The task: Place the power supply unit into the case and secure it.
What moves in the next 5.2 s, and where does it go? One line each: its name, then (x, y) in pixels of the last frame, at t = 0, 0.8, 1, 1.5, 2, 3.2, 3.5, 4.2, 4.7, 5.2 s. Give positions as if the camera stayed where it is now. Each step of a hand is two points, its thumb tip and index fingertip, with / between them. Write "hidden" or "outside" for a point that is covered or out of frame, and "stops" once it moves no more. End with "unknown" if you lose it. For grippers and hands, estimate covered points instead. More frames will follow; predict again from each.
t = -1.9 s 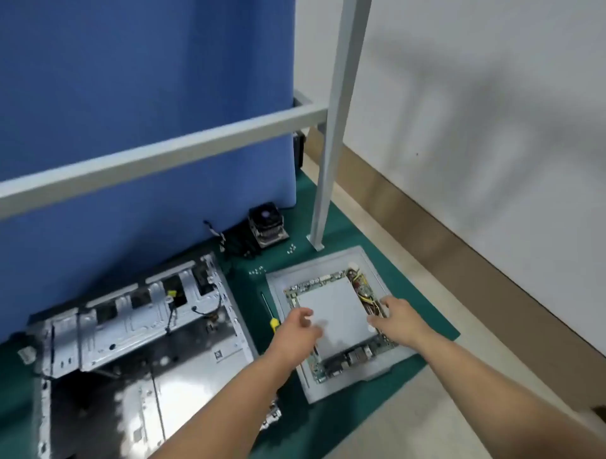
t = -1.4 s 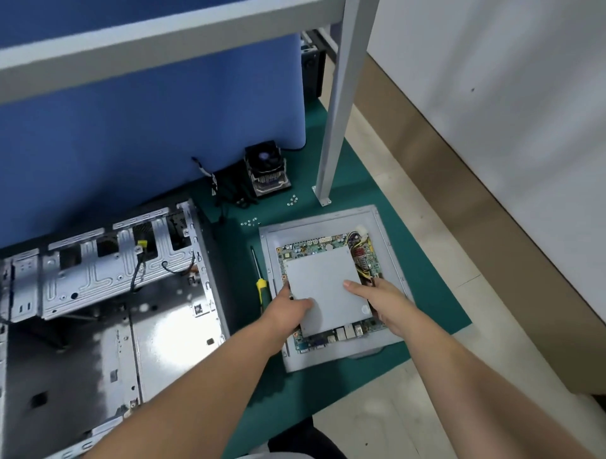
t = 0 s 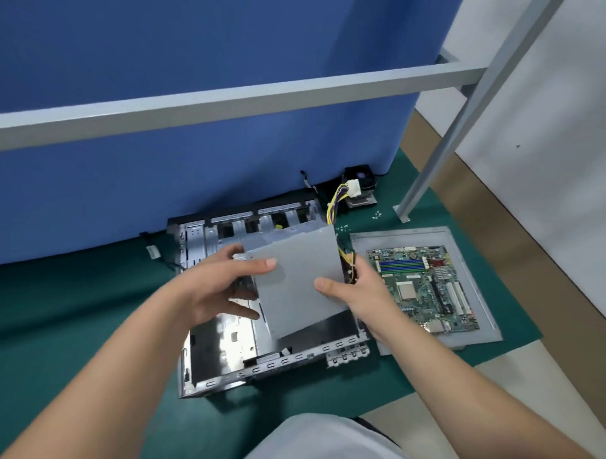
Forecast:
grey power supply unit: (298, 280) (269, 300) (269, 302) (267, 304) (268, 306) (221, 320) (220, 326) (225, 323) (225, 327) (226, 332)
left hand: (277, 273)/(253, 248) (264, 336)/(238, 293) (268, 339)/(241, 297) (216, 307)/(230, 280) (197, 278)/(192, 251) (195, 273)/(196, 253) stops
right hand: (314, 286)/(325, 262) (300, 271)/(309, 290) (287, 278)/(297, 293) (236, 327)/(290, 288) (235, 330)/(283, 294) (225, 360)/(218, 304) (221, 365)/(215, 308) (196, 309)/(217, 290) (199, 314)/(213, 300) (192, 313)/(208, 311)

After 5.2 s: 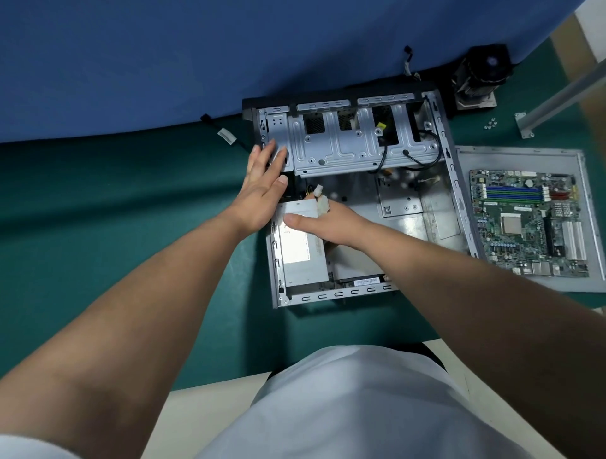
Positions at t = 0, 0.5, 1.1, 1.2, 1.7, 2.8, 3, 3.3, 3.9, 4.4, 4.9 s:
grey power supply unit: (302, 243) (304, 254) (308, 263) (309, 265) (313, 264) (295, 254) stops
small silver screw: hidden hidden hidden hidden hidden hidden hidden hidden hidden (489, 127) (453, 160)
left hand: (283, 177)/(284, 152) (282, 178)/(284, 152) (321, 216)/(306, 216) (330, 228)/(303, 227) (328, 228)/(304, 227) (402, 152)/(398, 128) (413, 140)/(406, 111) (408, 143)/(401, 112) (407, 143)/(401, 112) (417, 131)/(410, 110) (445, 162)/(452, 157)
right hand: (283, 222)/(293, 221) (292, 223)/(304, 230) (343, 234)/(356, 218) (358, 258)/(367, 255) (356, 307)/(376, 281) (491, 159)/(488, 165) (507, 152)/(503, 153) (499, 131)/(495, 126) (503, 134)/(493, 131) (482, 133)/(482, 131) (444, 167)/(449, 161)

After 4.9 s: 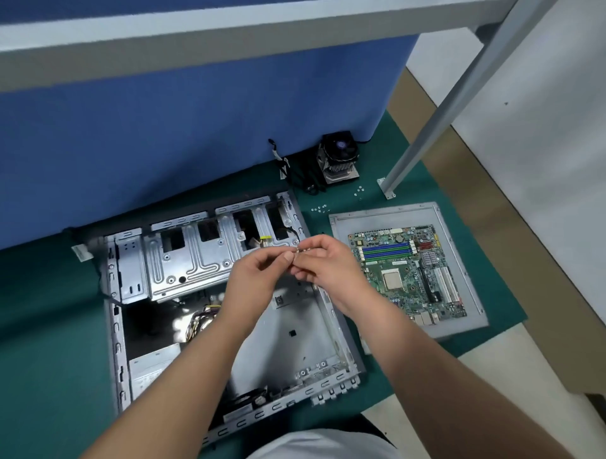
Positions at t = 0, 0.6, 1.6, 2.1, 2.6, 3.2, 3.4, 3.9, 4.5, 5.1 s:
yellow and green screwdriver: (338, 275) (338, 275) (332, 256) (305, 349) (297, 410) outside outside outside outside outside
small silver screw: (296, 250) (286, 243) (263, 247) (230, 314) (221, 376) outside outside outside (201, 456) outside
left hand: (287, 254)/(293, 248) (281, 243)/(285, 240) (263, 254)/(263, 249) (239, 314)/(246, 299) (229, 373)/(235, 374) outside outside outside/(212, 453) outside/(212, 456) outside/(176, 415)
right hand: (289, 258)/(297, 249) (310, 248)/(307, 232) (343, 269)/(332, 259) (308, 367)/(309, 358) (298, 438)/(300, 436) outside outside outside outside outside

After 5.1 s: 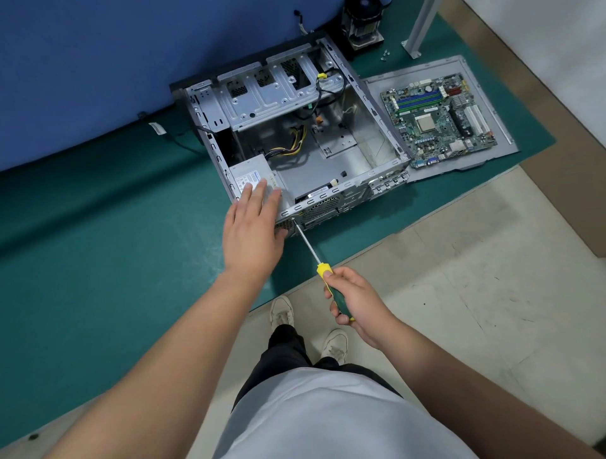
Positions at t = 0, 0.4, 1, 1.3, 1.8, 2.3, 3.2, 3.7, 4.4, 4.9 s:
left hand: (280, 227)/(274, 191) (273, 220)/(268, 182) (270, 220)/(268, 182) (273, 219)/(269, 181) (283, 218)/(275, 189) (317, 250)/(315, 238) (305, 231)/(297, 225) stops
right hand: (322, 274)/(324, 282) (325, 274)/(329, 284) (322, 268)/(327, 276) (332, 257)/(321, 278) (322, 267)/(323, 278) (322, 263)/(322, 275) (322, 278)/(314, 292) (325, 269)/(319, 284) (316, 269)/(326, 272) (316, 266)/(327, 275)

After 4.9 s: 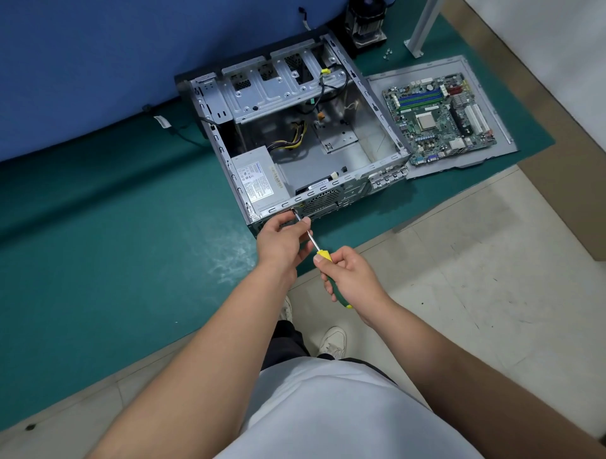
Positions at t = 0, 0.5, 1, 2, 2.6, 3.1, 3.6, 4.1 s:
yellow and green screwdriver: (323, 256) (337, 172) (408, 89) (393, 54) (404, 40) (376, 87) (342, 171) (329, 206)
small silver screw: hidden hidden hidden hidden (382, 45) (347, 82) (314, 160) (297, 174)
left hand: (309, 221)/(297, 216) (299, 137)/(301, 128) (323, 60)/(319, 42) (317, 69)/(312, 54) (318, 67)/(313, 55) (337, 85)/(339, 74) (310, 166)/(311, 157) (293, 177)/(297, 173)
right hand: (315, 256)/(326, 265) (323, 171)/(333, 184) (389, 89)/(395, 108) (388, 58)/(387, 61) (382, 51)/(382, 48) (344, 88)/(346, 90) (310, 162)/(313, 169) (327, 212)/(323, 211)

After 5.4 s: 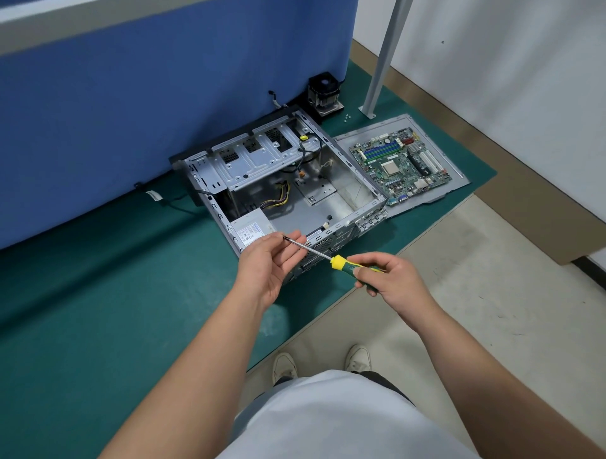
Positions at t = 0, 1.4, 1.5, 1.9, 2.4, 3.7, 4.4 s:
yellow and green screwdriver: (338, 262) (306, 325) (306, 326) (304, 326) (301, 326) (303, 324) (298, 328)
small silver screw: (285, 238) (274, 283) stops
left hand: (283, 241)/(286, 238) (273, 283)/(277, 281) (272, 284)/(276, 281) (261, 286)/(262, 288) (260, 283)/(261, 244) (251, 289)/(248, 271) (296, 292)/(280, 301)
right hand: (355, 270)/(348, 260) (307, 329)/(306, 342) (307, 330)/(306, 341) (303, 331)/(303, 343) (303, 326)/(294, 342) (305, 321)/(295, 342) (294, 343)/(295, 350)

